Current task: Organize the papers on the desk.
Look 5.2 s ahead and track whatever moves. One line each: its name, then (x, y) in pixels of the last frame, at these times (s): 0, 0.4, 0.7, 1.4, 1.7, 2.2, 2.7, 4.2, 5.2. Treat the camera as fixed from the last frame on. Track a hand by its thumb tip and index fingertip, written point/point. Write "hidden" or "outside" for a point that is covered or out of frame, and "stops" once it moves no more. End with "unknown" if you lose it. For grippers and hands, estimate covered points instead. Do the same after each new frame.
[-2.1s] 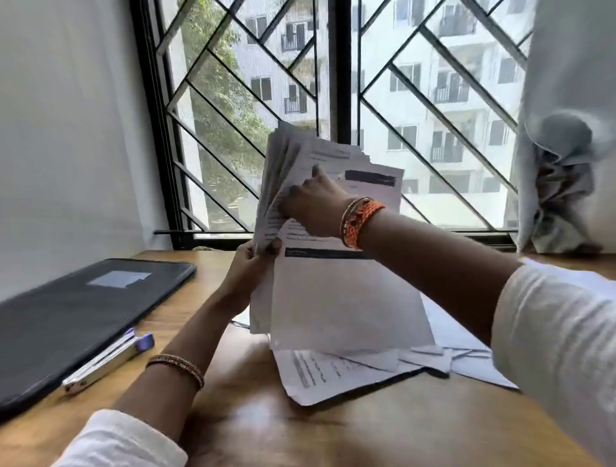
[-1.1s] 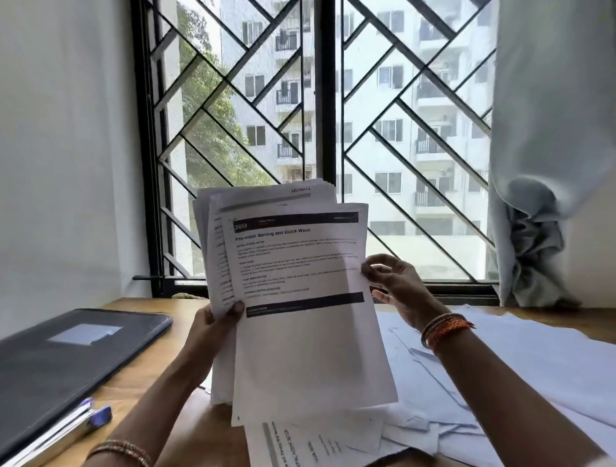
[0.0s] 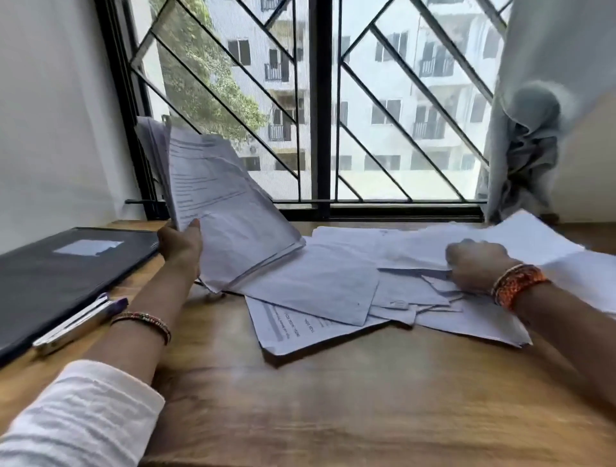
stack of printed papers: (219, 207) (220, 210) (207, 202) (193, 196) (192, 187) (248, 191) (258, 191) (270, 209) (186, 166)
'Washing Vegetables' sheet: (313, 279) (306, 294) (305, 293) (304, 270) (340, 248) (362, 235) (323, 231) (346, 233) (362, 252)
left hand: (196, 216)/(180, 222) (193, 217)/(177, 219) (176, 214)/(163, 215) (161, 214)/(142, 219) (168, 216)/(155, 219) (227, 212)/(229, 209) (256, 217)/(261, 221) (277, 230)/(279, 231) (180, 213)/(177, 210)
right hand: (454, 264)/(453, 259) (260, 305)/(282, 277) (267, 303)/(283, 276) (288, 248)/(300, 252) (321, 239)/(319, 231) (368, 172)/(349, 185) (259, 228)/(258, 151) (397, 218)/(395, 224) (383, 255)/(369, 261)

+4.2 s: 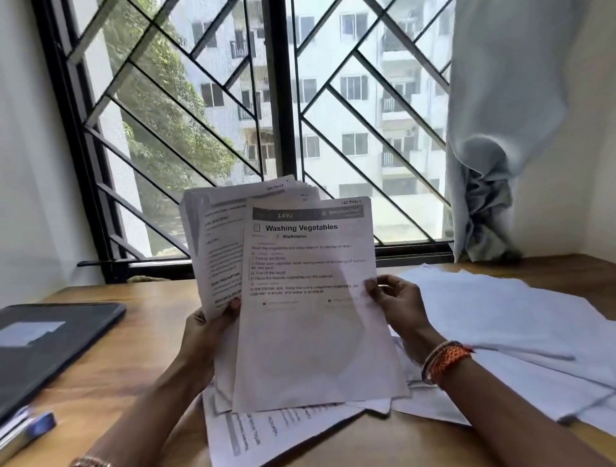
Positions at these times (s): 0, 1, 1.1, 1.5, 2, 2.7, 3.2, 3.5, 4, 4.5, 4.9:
stack of printed papers: (231, 279) (134, 241) (135, 247) (254, 279) (279, 301) (287, 308) (260, 306) (252, 305) (256, 305) (256, 302) (259, 310)
black-banded 'Pre-wash Sorting' sheet: (486, 313) (486, 313) (486, 313) (486, 313) (472, 314) (460, 279) (347, 284) (333, 315) (328, 319) (335, 324) (336, 307)
'Washing Vegetables' sheet: (313, 303) (328, 333) (330, 335) (344, 409) stops
left hand: (240, 302)/(241, 302) (125, 296)/(123, 291) (145, 290)/(140, 288) (226, 301)/(218, 304) (251, 307)/(241, 310) (252, 309)/(250, 308) (249, 307)/(251, 308) (251, 302)/(254, 306) (258, 300)/(260, 306) (261, 307)/(265, 316) (257, 302)/(258, 309)
right hand: (366, 280)/(364, 285) (354, 326)/(339, 332) (347, 336)/(335, 343) (293, 358)/(292, 334) (471, 336)/(487, 330) (460, 260)/(448, 262) (390, 268)/(381, 273) (377, 292)/(370, 303) (370, 287)/(370, 303) (365, 295)/(368, 300) (375, 286)/(371, 283)

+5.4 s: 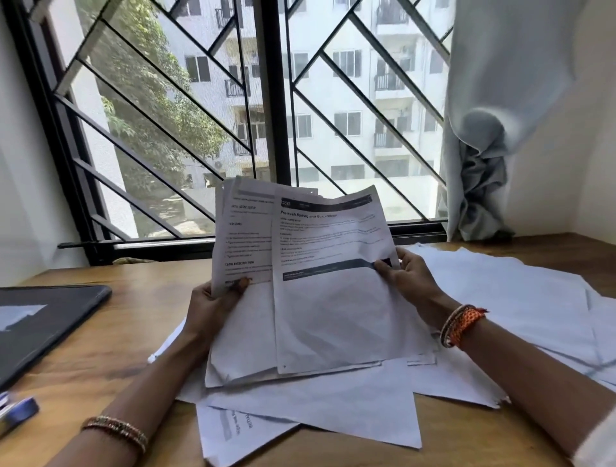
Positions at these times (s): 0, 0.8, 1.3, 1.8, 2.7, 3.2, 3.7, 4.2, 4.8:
stack of printed papers: (252, 284) (253, 277) (278, 270) (259, 243) (281, 282) (262, 283) (257, 261) (255, 253) (255, 263)
black-banded 'Pre-wash Sorting' sheet: (337, 279) (338, 274) (424, 182) (354, 329) (279, 405) stops
black-banded 'Prepare Sesame Paste' sheet: hidden hidden hidden (506, 305) (486, 304) (391, 271) (366, 312) (370, 317) (374, 317)
left hand: (247, 280)/(247, 285) (244, 274)/(245, 279) (238, 268)/(238, 278) (225, 255)/(222, 258) (250, 284)/(240, 283) (248, 281)/(245, 289) (243, 264)/(242, 268) (242, 265)/(243, 263) (242, 267)/(243, 269)
right hand: (373, 261)/(370, 251) (374, 253)/(376, 240) (477, 193)/(476, 183) (331, 337)/(322, 331) (421, 295)/(437, 309) (421, 202)/(415, 207) (393, 257)/(404, 213) (392, 257)/(383, 220) (397, 256)/(388, 214)

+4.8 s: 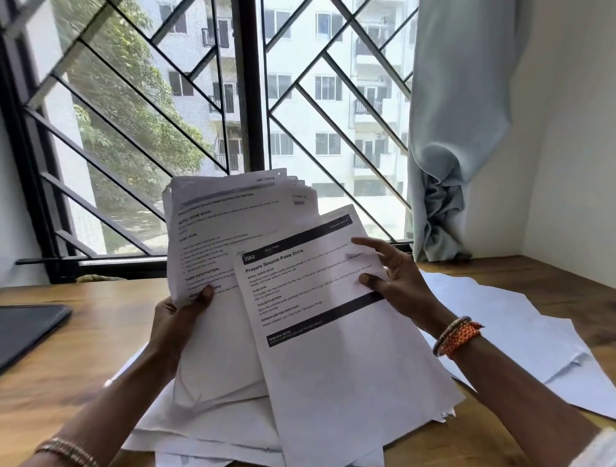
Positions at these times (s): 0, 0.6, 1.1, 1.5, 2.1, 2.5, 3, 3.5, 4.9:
stack of printed papers: (223, 284) (148, 256) (152, 235) (182, 250) (273, 331) (243, 329) (235, 310) (235, 311) hidden
black-banded 'Prepare Sesame Paste' sheet: (337, 337) (303, 291) (343, 299) (274, 362) (320, 428) stops
white sheet with plain text: hidden (482, 359) (482, 359) (482, 359) (459, 323) (352, 285) (340, 341) (346, 338) (283, 348)
left hand: (210, 288)/(211, 289) (129, 281)/(117, 287) (149, 266)/(144, 269) (172, 273)/(162, 274) (232, 326)/(229, 321) (230, 319)/(228, 317) (226, 310)/(227, 312) (227, 307)/(228, 310) unknown
right hand: (359, 278)/(350, 239) (329, 318)/(284, 314) (281, 339)/(263, 323) (220, 434)/(225, 404) (408, 324)/(410, 318) (415, 251)/(391, 242) (364, 304)/(359, 292) (369, 295)/(364, 283) (293, 378)/(287, 345)

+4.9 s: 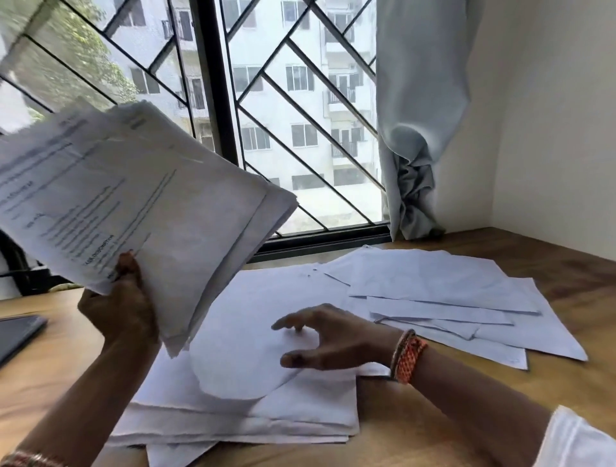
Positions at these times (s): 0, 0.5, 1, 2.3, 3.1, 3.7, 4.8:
stack of printed papers: hidden (254, 277) (262, 295) (196, 287) (166, 231) (222, 293) (211, 275)
white sheet with plain text: (265, 327) (223, 399) stops
black-banded 'Shoe Rack Organization' sheet: (438, 279) (434, 280) (407, 277) (264, 337) (263, 303) (295, 319) (295, 319)
white sheet with dense text: hidden hidden hidden (426, 286) (426, 286) (428, 284) (303, 325)
right hand: (278, 356)/(271, 327) (376, 295)/(389, 280) (388, 260)/(379, 264) (305, 313)/(293, 287) (304, 289)/(273, 288) (390, 300)/(401, 271) (370, 304)/(346, 287)

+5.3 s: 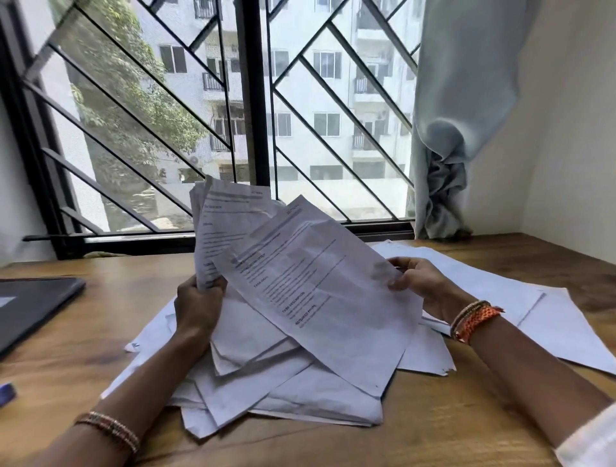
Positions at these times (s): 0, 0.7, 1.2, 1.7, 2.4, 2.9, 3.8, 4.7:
stack of printed papers: (229, 250) (252, 241) (262, 273) (286, 274) (291, 276) (288, 283) (264, 262) (256, 265)
white sheet with dense text: (327, 289) (397, 232) (339, 324) (349, 338) (349, 338) (349, 338) (349, 338) hidden
black-banded 'Family Photo Wall' sheet: (476, 289) (476, 289) (476, 289) (445, 270) (399, 261) (404, 197) (345, 267) (350, 278)
left hand: (222, 276)/(222, 276) (213, 254)/(209, 251) (224, 276)/(220, 276) (247, 269)/(242, 269) (250, 275)/(249, 273) (249, 273)/(248, 272) (247, 264)/(249, 274) (253, 264)/(256, 272)
right hand: (395, 292)/(378, 270) (452, 254)/(420, 235) (369, 286)/(379, 295) (416, 266)/(413, 265) (401, 259)/(399, 255) (420, 210)/(425, 188) (381, 276)/(381, 262) (385, 262)/(372, 246)

